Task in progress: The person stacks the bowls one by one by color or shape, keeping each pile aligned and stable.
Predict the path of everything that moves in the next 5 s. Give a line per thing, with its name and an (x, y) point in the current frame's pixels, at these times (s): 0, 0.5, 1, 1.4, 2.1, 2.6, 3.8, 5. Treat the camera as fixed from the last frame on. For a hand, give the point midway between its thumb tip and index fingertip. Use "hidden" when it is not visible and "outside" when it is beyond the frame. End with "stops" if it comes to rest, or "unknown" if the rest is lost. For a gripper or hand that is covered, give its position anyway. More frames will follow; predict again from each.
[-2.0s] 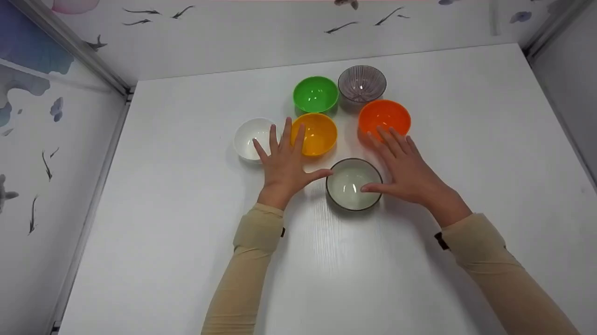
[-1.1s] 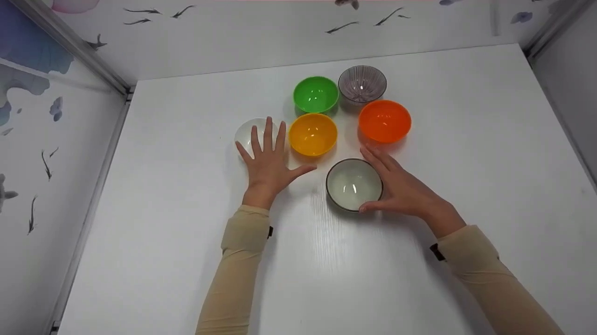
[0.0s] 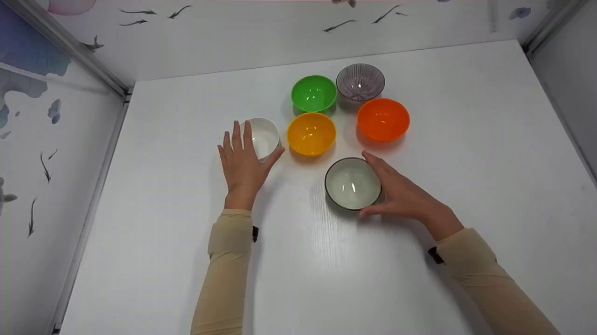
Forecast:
left hand: (271, 137) (261, 141) (262, 146) (256, 145) (241, 143) (241, 145) (241, 146) (239, 151)

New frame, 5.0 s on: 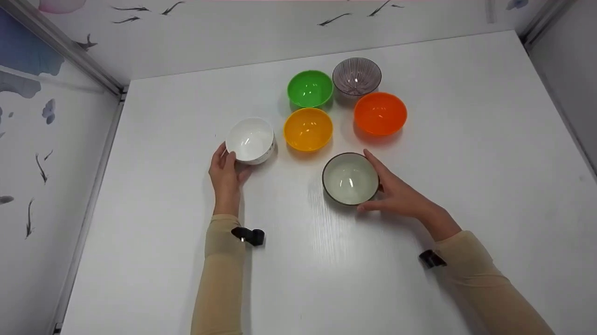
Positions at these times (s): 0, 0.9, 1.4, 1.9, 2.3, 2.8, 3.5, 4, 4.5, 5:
white ceramic bowl: (250, 140) (255, 137) (265, 135) (282, 133) (298, 137) (315, 145) (336, 157) (345, 162) (348, 162) (351, 169)
left hand: (236, 149) (239, 145) (248, 140) (263, 136) (279, 139) (295, 144) (313, 151) (322, 156) (325, 155) (327, 160)
right hand: (364, 179) (364, 179) (364, 179) (364, 179) (364, 179) (364, 179) (366, 169) (362, 166) (365, 168) (367, 174)

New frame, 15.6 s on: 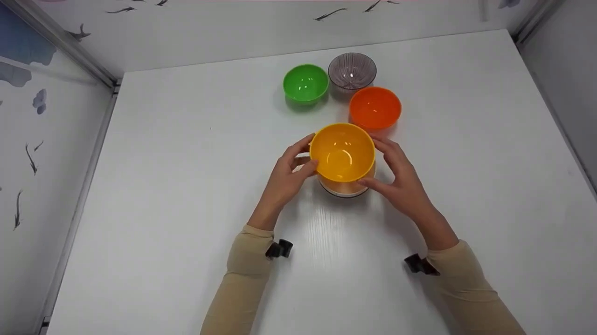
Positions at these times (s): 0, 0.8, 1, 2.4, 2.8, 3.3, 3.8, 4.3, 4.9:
yellow plastic bowl: (342, 153) (346, 162) (346, 163) (347, 166) stops
left hand: (322, 149) (332, 166) (332, 168) stops
right hand: (364, 159) (368, 167) (368, 169) (367, 172) (370, 172) (392, 134) (395, 129) (391, 129) (390, 130)

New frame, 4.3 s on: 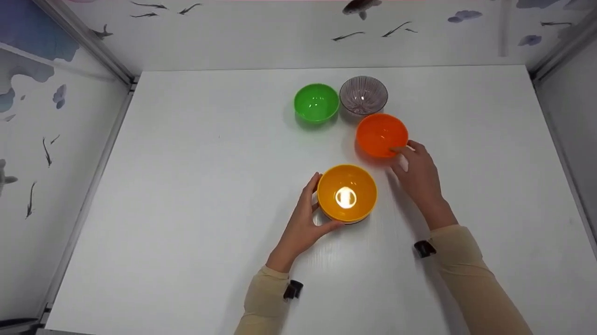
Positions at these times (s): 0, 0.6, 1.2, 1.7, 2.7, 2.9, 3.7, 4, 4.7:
orange plastic bowl: (382, 136) (382, 139) (383, 147) (383, 149) (384, 152) (382, 153) (367, 167) (362, 174) (351, 186)
right hand: (396, 157) (395, 159) (396, 165) (396, 170) (398, 175) (397, 176) (385, 192) (381, 197) (378, 192)

